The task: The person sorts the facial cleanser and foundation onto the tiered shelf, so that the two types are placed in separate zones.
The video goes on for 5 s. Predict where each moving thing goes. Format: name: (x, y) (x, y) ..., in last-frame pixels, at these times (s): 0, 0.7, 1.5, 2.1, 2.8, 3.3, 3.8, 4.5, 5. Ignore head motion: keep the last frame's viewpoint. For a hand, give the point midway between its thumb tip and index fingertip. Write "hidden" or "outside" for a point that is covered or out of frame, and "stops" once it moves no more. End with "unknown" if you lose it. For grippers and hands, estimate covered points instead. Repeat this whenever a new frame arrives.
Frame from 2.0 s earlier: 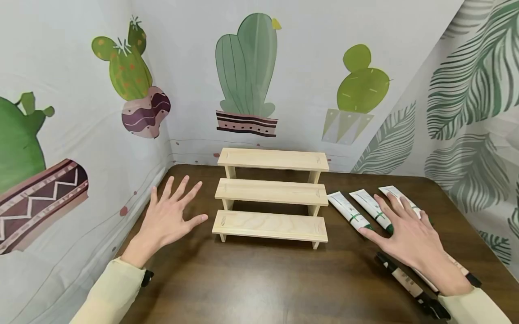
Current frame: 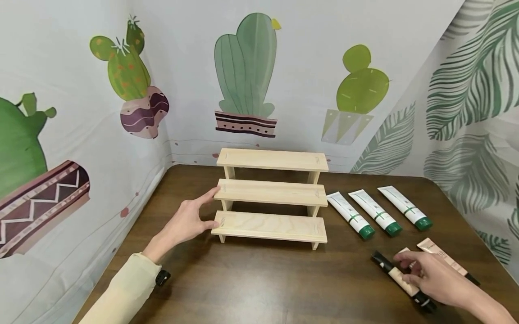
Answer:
slim black and beige foundation tube: (404, 282) (394, 272) (393, 274) (379, 254) (346, 216) (320, 185) (289, 161) (259, 137) (244, 133)
right hand: (400, 271) (388, 266) (393, 274) (379, 255) (348, 217) (319, 191) (290, 168) (258, 143) (242, 135)

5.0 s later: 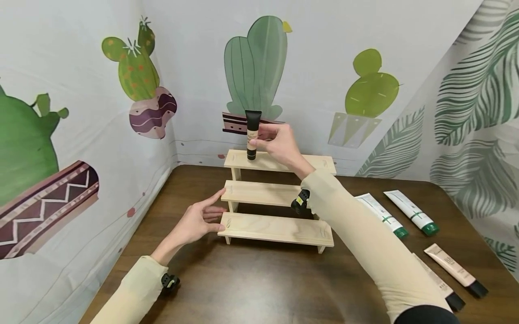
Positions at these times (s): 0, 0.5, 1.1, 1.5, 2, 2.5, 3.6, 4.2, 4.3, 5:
right hand: (250, 138) (249, 140) (247, 139) (247, 139) (251, 139) (274, 152) (347, 206) (379, 226) (384, 229) (415, 258)

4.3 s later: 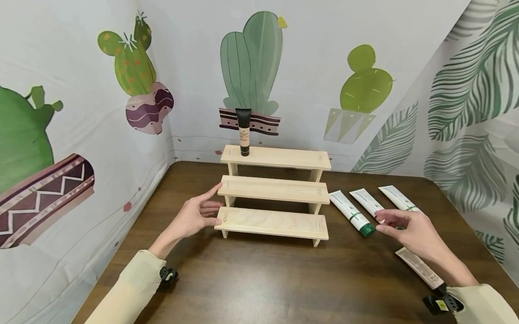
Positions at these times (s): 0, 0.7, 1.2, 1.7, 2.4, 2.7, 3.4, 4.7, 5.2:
pink foundation tube with black cap: (423, 272) (423, 272) (423, 272) (421, 271) (420, 270) (418, 270) (408, 270) (372, 235) (346, 206)
right hand: (378, 222) (408, 251) (425, 261) (422, 262) (423, 264) (420, 263) (417, 264) (379, 234) (355, 210)

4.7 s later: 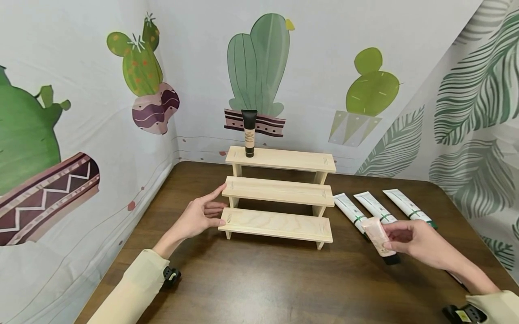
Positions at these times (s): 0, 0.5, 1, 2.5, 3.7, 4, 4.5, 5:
pink foundation tube with black cap: (380, 240) (356, 212) (337, 192) (287, 138) (281, 138) stops
right hand: (384, 238) (360, 213) (341, 192) (291, 137) (284, 138) (284, 139) (285, 141) (306, 153)

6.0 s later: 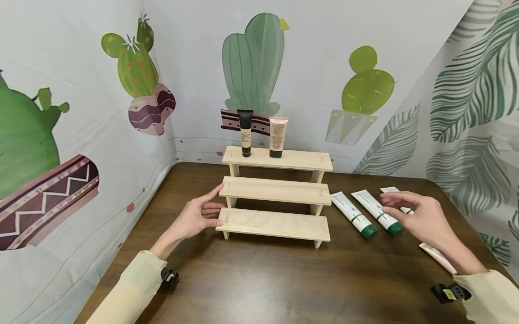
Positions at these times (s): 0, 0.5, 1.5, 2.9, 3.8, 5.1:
beige BB cream tube with black cap: (441, 258) (441, 258) (448, 263) (438, 258) hidden (413, 241)
right hand: (384, 205) (415, 224) (451, 256) (437, 252) unknown

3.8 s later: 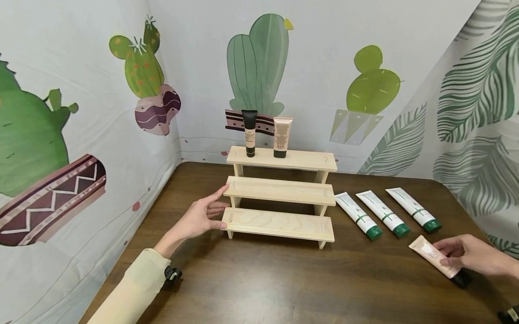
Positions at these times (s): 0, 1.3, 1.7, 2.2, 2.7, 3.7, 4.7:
beige BB cream tube with black cap: hidden (420, 242) (409, 234) (392, 214) (376, 193) (339, 150) (313, 139)

